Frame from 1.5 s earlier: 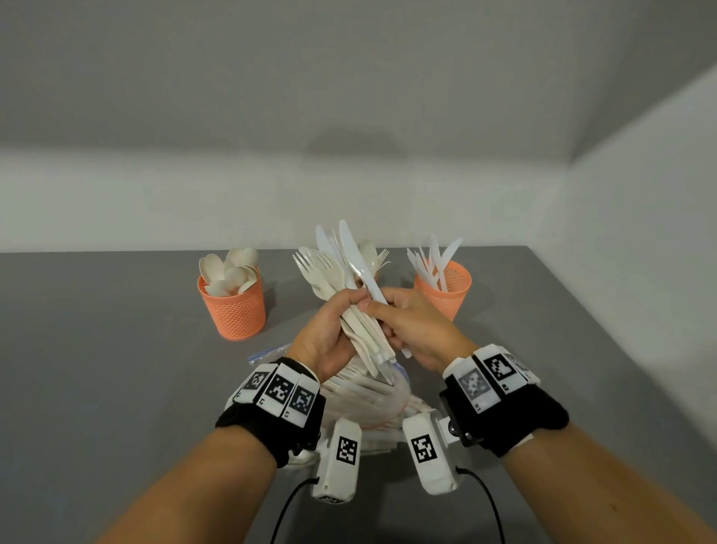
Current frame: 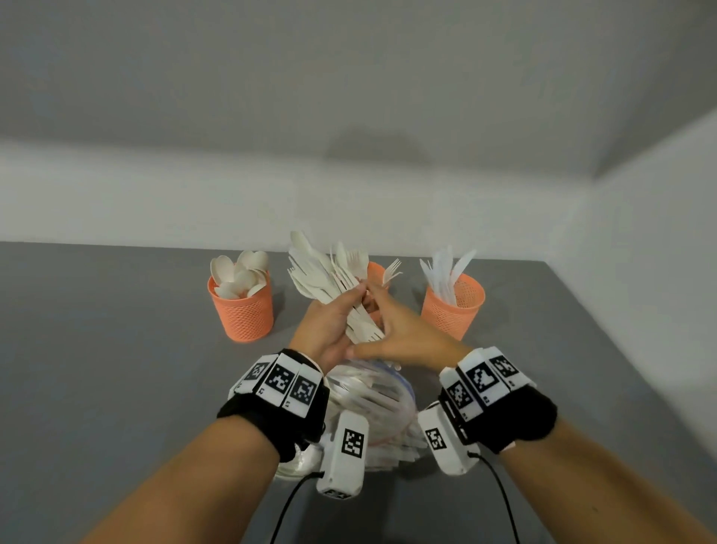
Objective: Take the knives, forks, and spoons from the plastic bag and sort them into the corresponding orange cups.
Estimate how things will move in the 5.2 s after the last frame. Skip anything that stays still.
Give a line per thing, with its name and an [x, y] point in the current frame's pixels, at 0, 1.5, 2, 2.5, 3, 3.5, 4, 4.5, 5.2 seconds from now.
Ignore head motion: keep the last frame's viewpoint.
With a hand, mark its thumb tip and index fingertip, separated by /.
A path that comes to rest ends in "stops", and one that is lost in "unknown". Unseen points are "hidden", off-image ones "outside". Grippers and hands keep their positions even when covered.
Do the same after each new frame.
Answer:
bunch of mixed plastic cutlery: [341, 294] [326, 297] [335, 303] [336, 308] [336, 307] [340, 308] [349, 302] [346, 296] [343, 294]
few white plastic knives: hidden hidden hidden hidden hidden [370, 275] [380, 268] [453, 251] [444, 279]
left hand: [365, 284]/[373, 276] [339, 294]/[366, 284] [353, 297]/[366, 285] [353, 300]/[370, 286] [354, 299]/[370, 289] [357, 292]/[377, 284] [369, 289]/[382, 280] [364, 279]/[369, 270] [363, 275]/[368, 278]
right hand: [342, 350]/[346, 288] [337, 310]/[351, 297] [364, 300]/[355, 291] [352, 308]/[361, 300] [357, 296]/[349, 294] [354, 298]/[342, 300] [372, 288]/[357, 281] [452, 243]/[444, 242] [439, 250]/[441, 231]

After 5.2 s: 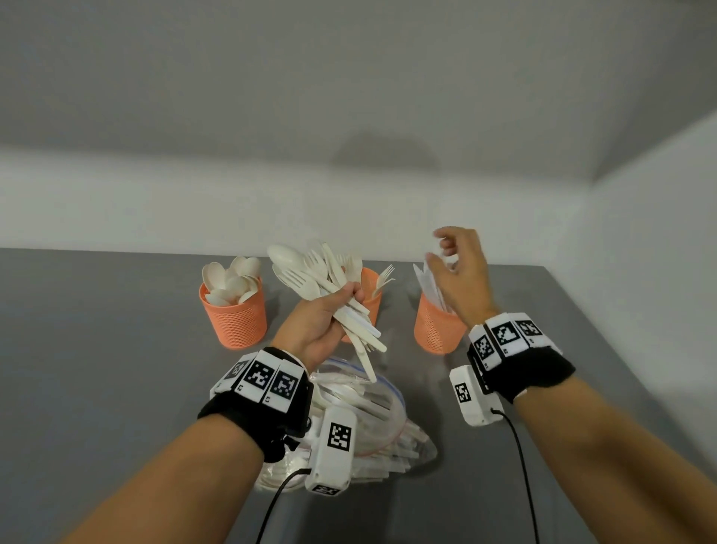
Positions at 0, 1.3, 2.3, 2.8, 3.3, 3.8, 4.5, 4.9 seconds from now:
bunch of mixed plastic cutlery: [332, 302] [331, 300] [291, 303] [304, 307] [307, 303] [307, 311] stops
few cream plastic forks: hidden hidden [368, 273] [370, 265] [341, 295] [332, 303] [369, 290] [359, 280]
left hand: [353, 282]/[357, 285] [348, 285]/[346, 277] [313, 285]/[310, 271] [317, 315]/[327, 285] [325, 278]/[349, 279] [322, 277]/[340, 292] [331, 290]/[348, 277] [337, 307]/[349, 301]
right hand: [430, 256]/[432, 237] [475, 252]/[468, 242] [397, 264]/[397, 260] [399, 217]/[399, 228] [316, 304]/[323, 301] [318, 309]/[328, 314] [332, 274]/[333, 274] [339, 246]/[331, 251]

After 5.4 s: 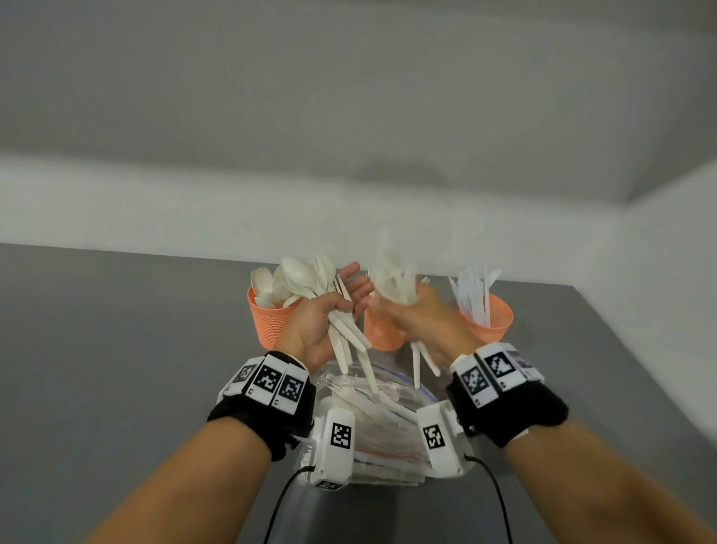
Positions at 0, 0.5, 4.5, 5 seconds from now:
clear zip bag of cutlery: [379, 427] [379, 427] [379, 427] [356, 428]
few cream plastic forks: [404, 307] [380, 311] hidden hidden
left hand: [351, 307]/[363, 270] [348, 308]/[360, 265] [338, 341]/[333, 357] [319, 435]/[338, 377]
right hand: [370, 295]/[372, 292] [363, 295]/[355, 303] unknown

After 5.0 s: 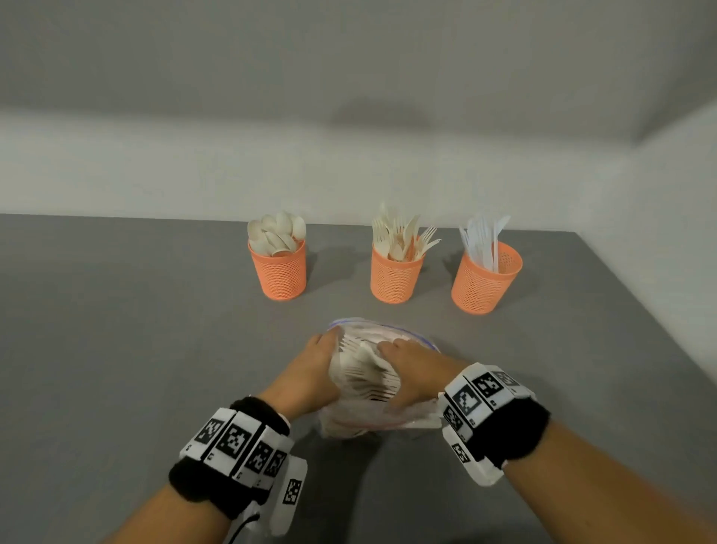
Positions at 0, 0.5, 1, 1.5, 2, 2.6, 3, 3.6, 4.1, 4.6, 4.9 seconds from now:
clear zip bag of cutlery: [372, 378] [364, 381] [354, 377] [384, 372] [394, 378] stops
bunch of cutlery, mostly forks: [365, 368] [366, 373] [377, 357] [428, 293] [401, 282] [363, 275] [361, 274] [345, 274] [339, 274] [359, 280] [370, 281]
few white plastic knives: hidden hidden hidden hidden hidden hidden hidden [385, 249] [395, 276] [372, 241] [383, 238]
left hand: [338, 387]/[351, 331] [326, 387]/[328, 327] [320, 355]/[342, 334] [332, 374]/[345, 343] [434, 299]/[432, 289] [392, 288]/[403, 275] [388, 299]/[401, 272] [375, 270]/[386, 268] [372, 278]/[379, 283] [390, 294]/[404, 271] [400, 303]/[410, 272]
right hand: [385, 407]/[380, 355] [380, 399]/[378, 371] [379, 382]/[379, 366] [406, 308]/[411, 285] [374, 276]/[373, 257] [391, 272]/[387, 268] [377, 270]/[385, 265] [383, 282]/[363, 267] [397, 269]/[379, 265] [355, 274]/[364, 275] [373, 272]/[365, 275]

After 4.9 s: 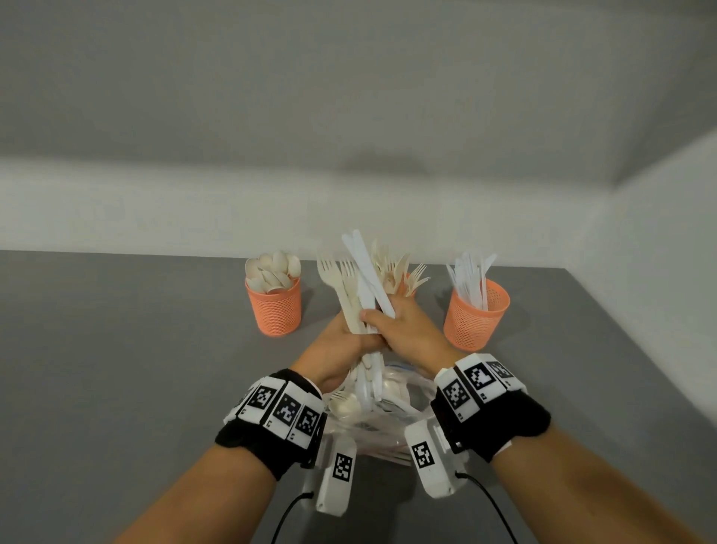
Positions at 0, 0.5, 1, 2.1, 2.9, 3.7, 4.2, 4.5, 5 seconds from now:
bunch of cutlery, mostly forks: [358, 317] [339, 303] [325, 291] [295, 282] [383, 311] [322, 292] [318, 294] [325, 295] [343, 296]
few white plastic knives: [371, 277] [421, 290] [417, 313] [442, 328] [470, 285] [481, 281] [481, 281] [481, 281] hidden
white plastic knife: hidden [373, 351] [376, 324] [352, 305] [408, 371] [388, 336] [407, 347] [419, 357] [483, 258]
left hand: [387, 339]/[397, 309] [371, 298]/[372, 296] [353, 269]/[353, 274] [309, 259]/[305, 260] [407, 307]/[406, 297] [340, 269]/[338, 268] [335, 272]/[336, 269] [344, 275]/[340, 273] [355, 269]/[363, 276]
right hand: [361, 309]/[354, 312] [403, 279]/[397, 286] [387, 327]/[386, 327] [438, 340]/[441, 344] [472, 261]/[466, 261] [401, 351]/[386, 344] [405, 350]/[403, 361] [391, 354]/[385, 354] [474, 267]/[475, 275]

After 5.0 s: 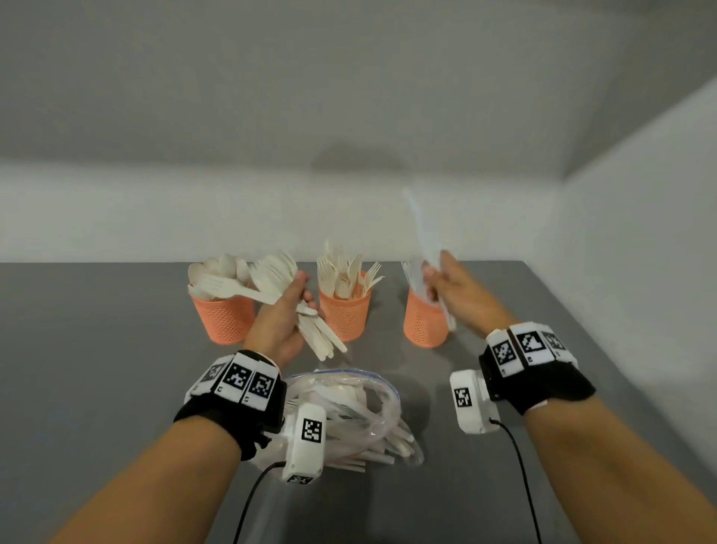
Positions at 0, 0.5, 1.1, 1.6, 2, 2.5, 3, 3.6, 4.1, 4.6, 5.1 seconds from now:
bunch of cutlery, mostly forks: [290, 301] [335, 318] [327, 316] [302, 313] [312, 326] [311, 328] [325, 325] [334, 314] [334, 307] [325, 300] [360, 269]
white plastic knife: [430, 256] [439, 275] [450, 284] stops
cream plastic spoon: hidden hidden hidden hidden hidden hidden hidden [314, 306] [316, 300] [305, 294] [272, 295]
left hand: [302, 272]/[310, 279] [359, 317]/[364, 308] [353, 303]/[365, 296] [324, 298]/[335, 297] [336, 319]/[349, 299] [340, 317]/[351, 308] [345, 345]/[358, 313] [364, 329]/[359, 297] [350, 307]/[348, 312] [333, 295]/[333, 308] [285, 269]/[297, 292]
right hand: [423, 265]/[424, 273] [433, 276]/[427, 270] [344, 291]/[331, 295] [341, 302]/[330, 314] [314, 289]/[320, 297] [304, 308]/[321, 295] [307, 305]/[312, 293] [325, 300]/[318, 295] [323, 283]/[318, 283] [313, 272]/[308, 270] [347, 240]/[347, 237]

